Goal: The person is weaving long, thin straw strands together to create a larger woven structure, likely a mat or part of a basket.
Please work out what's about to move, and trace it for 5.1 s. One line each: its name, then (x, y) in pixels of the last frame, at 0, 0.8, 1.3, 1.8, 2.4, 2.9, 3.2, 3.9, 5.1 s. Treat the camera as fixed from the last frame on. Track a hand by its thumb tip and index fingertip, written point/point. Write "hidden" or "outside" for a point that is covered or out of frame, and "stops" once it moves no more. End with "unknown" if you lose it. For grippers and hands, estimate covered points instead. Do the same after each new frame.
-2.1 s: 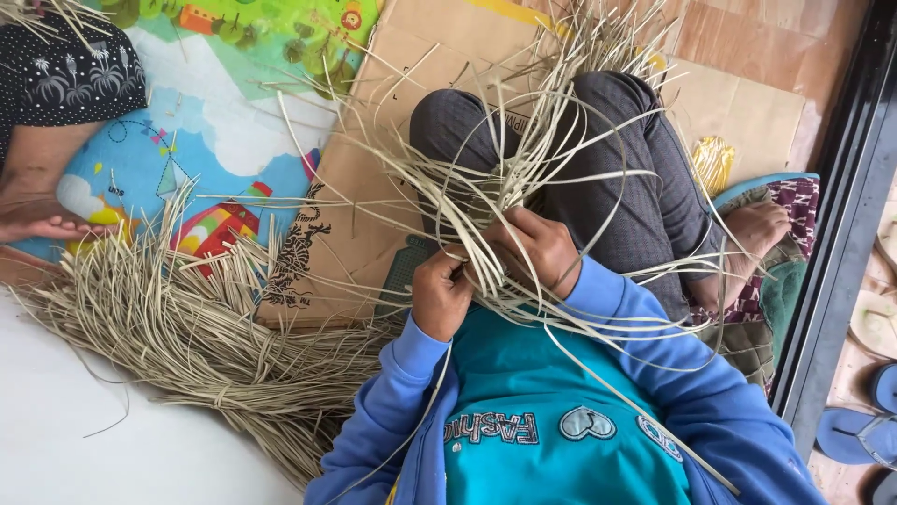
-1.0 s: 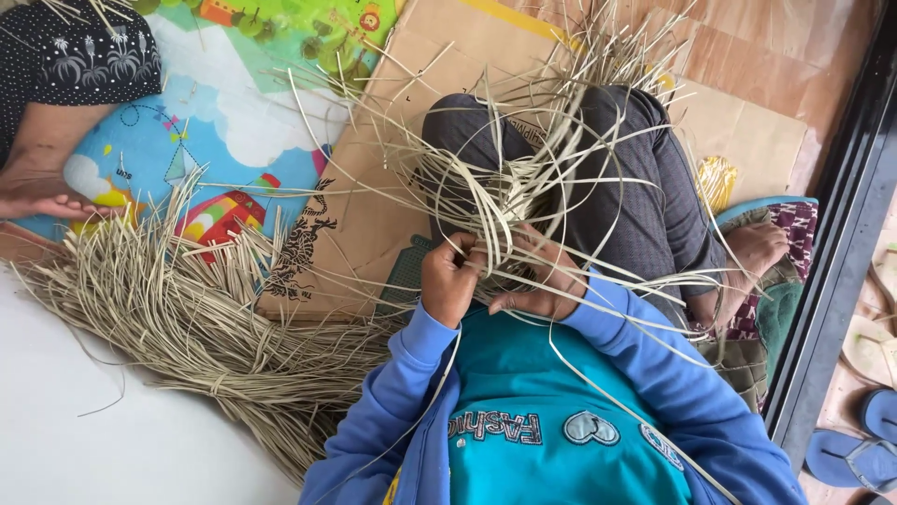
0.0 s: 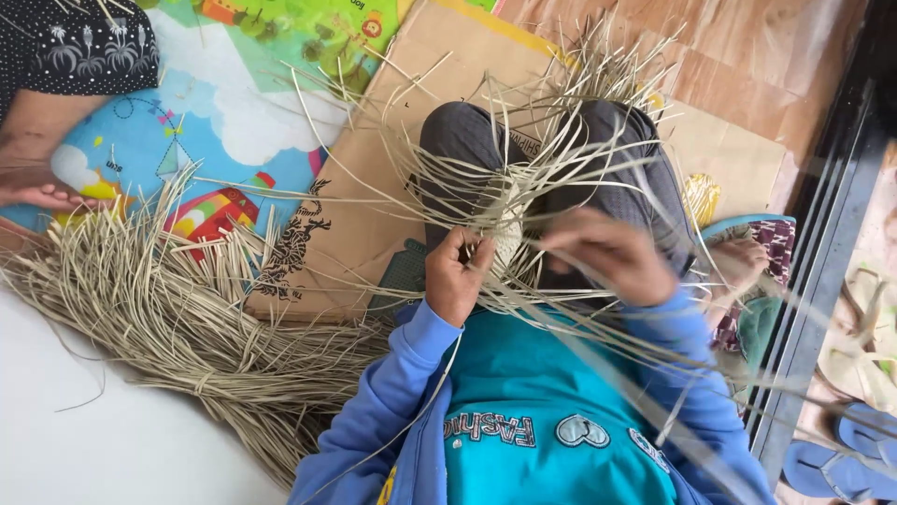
left hand: (487, 236)/(480, 250) (379, 178)/(396, 196) (488, 250)/(486, 249) (490, 257)/(489, 252) (491, 259)/(490, 250) (500, 271)/(496, 264) (495, 258)/(497, 252) (473, 306)/(460, 297) (456, 271)/(472, 277)
right hand: (579, 256)/(555, 247) (490, 287)/(495, 277) (490, 271)/(502, 245) (500, 255)/(504, 248) (434, 436)/(422, 421) (487, 296)/(496, 245) (490, 288)/(498, 238) (496, 284)/(490, 253) (453, 289)/(455, 286)

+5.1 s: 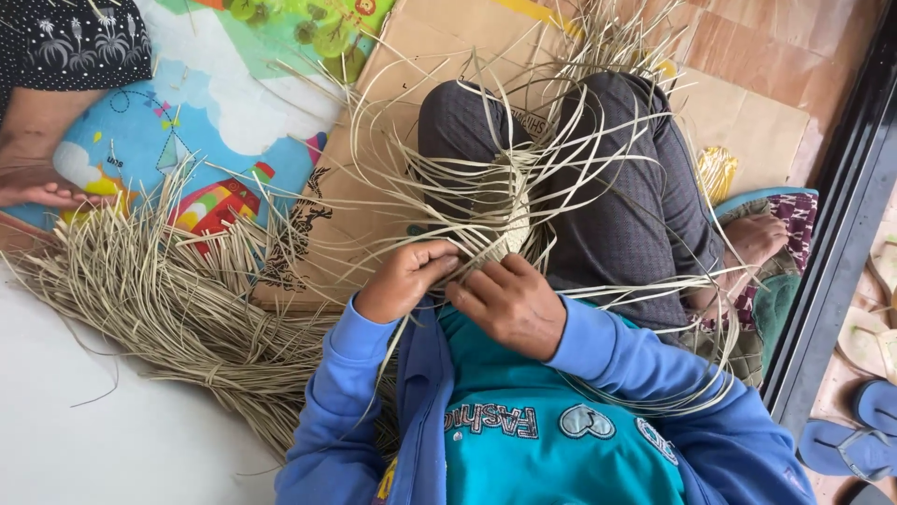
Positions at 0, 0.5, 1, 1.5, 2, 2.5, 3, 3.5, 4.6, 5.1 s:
left hand: (452, 259)/(469, 264) (468, 265)/(472, 259) (490, 265)/(476, 273) (498, 249)/(475, 263) (504, 243)/(491, 247) (493, 240)/(483, 240) (465, 249)/(468, 250) (352, 259)/(358, 235) (479, 246)/(477, 259) (493, 258)/(493, 267)
right hand: (445, 280)/(448, 277) (444, 288)/(456, 292) (444, 317)/(438, 307) (429, 312)/(432, 311) (427, 304)/(438, 311) (421, 305)/(435, 309) (469, 271)/(456, 257) (477, 267)/(477, 228) (509, 253)/(511, 235) (504, 263)/(499, 249)

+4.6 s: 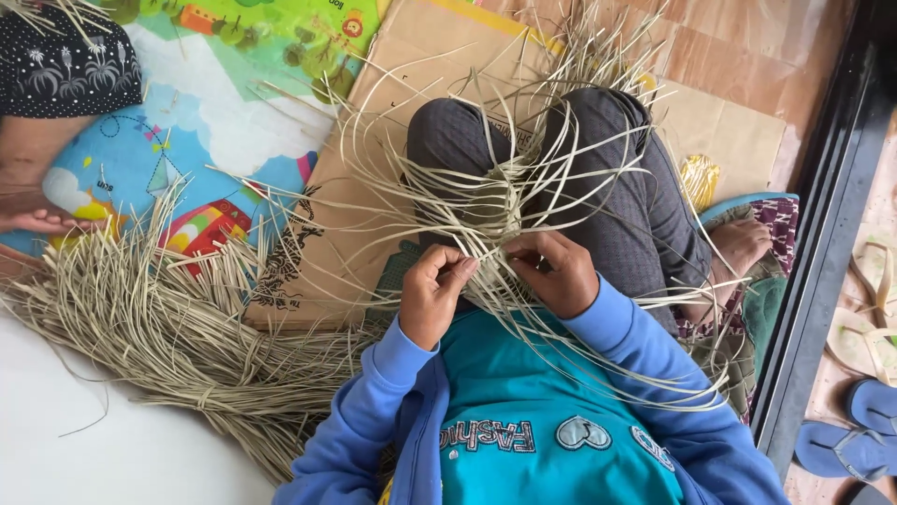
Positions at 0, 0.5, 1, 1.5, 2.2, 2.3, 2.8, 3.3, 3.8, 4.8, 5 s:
left hand: (474, 258)/(472, 270) (488, 269)/(488, 278) (484, 270)/(491, 270) (483, 266)/(485, 263) (479, 266)/(484, 266) (480, 264)/(483, 262) (477, 260)/(482, 256) (470, 256)/(475, 249) (474, 250)/(480, 243) (475, 253)/(477, 246) (474, 255)/(473, 248)
right hand: (503, 263)/(504, 246) (499, 274)/(493, 260) (503, 280)/(495, 276) (491, 253)/(486, 252) (489, 250)/(483, 249) (486, 248)/(481, 243) (486, 257)/(483, 249) (493, 266)/(477, 264) (494, 248)/(488, 247) (483, 247)/(477, 244) (493, 268)/(486, 265)

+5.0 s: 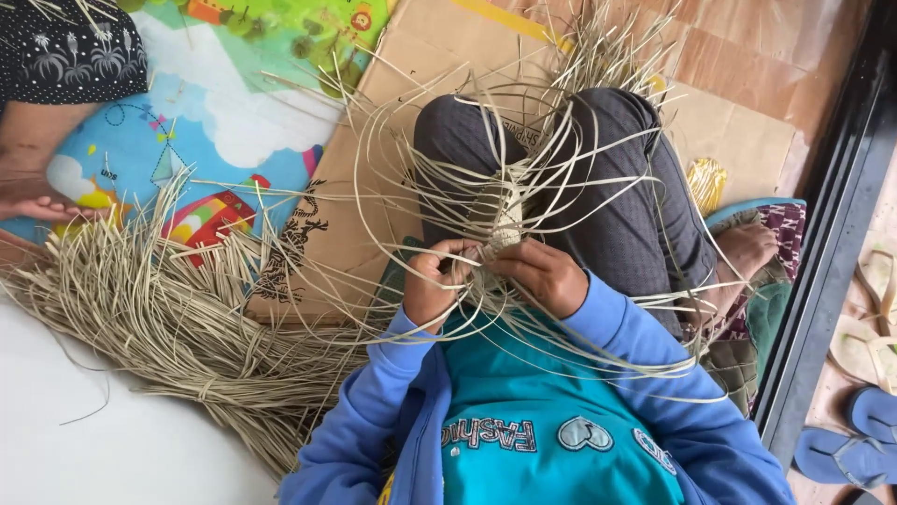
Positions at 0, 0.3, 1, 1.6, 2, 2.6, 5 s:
left hand: (478, 255)/(476, 247) (485, 257)/(485, 251) (479, 263)/(482, 255) (490, 264)/(493, 258) (481, 247)/(482, 255) (513, 255)/(508, 243) (491, 226)/(480, 224)
right hand: (497, 267)/(490, 264) (501, 273)/(489, 269) (506, 253)/(509, 252) (493, 253)/(504, 249) (498, 274)/(491, 261) (496, 263)/(503, 244) (886, 340)/(867, 340)

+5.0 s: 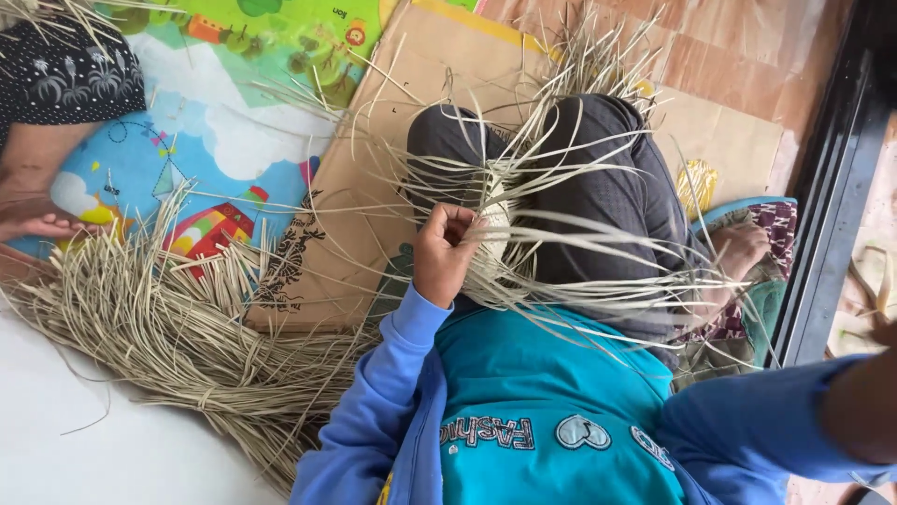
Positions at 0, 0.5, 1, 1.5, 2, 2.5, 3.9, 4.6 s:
partly woven straw basket with loose strands: (488, 236) (484, 227) (481, 234) (484, 235) (494, 235) (487, 238) (468, 228) (454, 246)
left hand: (485, 224)/(473, 223) (479, 221)/(473, 233) (299, 145)/(314, 153) (467, 254)/(463, 274) (480, 256)/(452, 278) (473, 263)/(454, 275) (440, 263)/(441, 268) (416, 280)/(423, 270)
right hand: (874, 324)/(856, 326) (466, 294)/(484, 230) (468, 299)/(492, 261) (467, 304)/(492, 262) (456, 281)/(461, 283) (427, 292)/(428, 295) (436, 317)/(434, 272) (445, 335)/(449, 291)

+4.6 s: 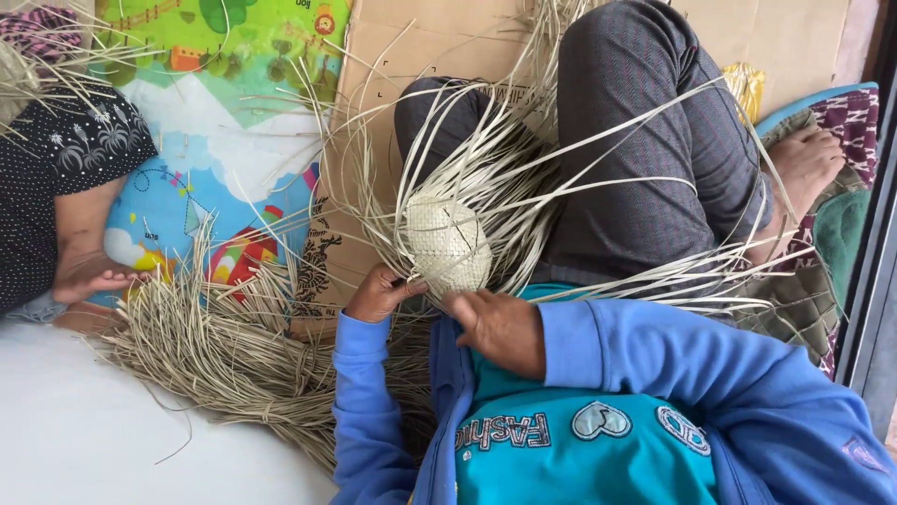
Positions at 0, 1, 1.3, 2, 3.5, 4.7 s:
partly woven straw basket with loose strands: (448, 245) (472, 233) (469, 206) (485, 198) (474, 215) (468, 234)
left hand: (420, 284)/(426, 272) (472, 247)/(468, 239) (464, 247)/(454, 237) (454, 253)/(453, 257) (454, 244)/(456, 244) (465, 269)/(468, 274)
right hand: (450, 340)/(446, 296) (469, 241)/(456, 236) (466, 237)/(459, 231) (459, 262)/(464, 250) (460, 278)/(450, 228) (489, 264)/(465, 264)

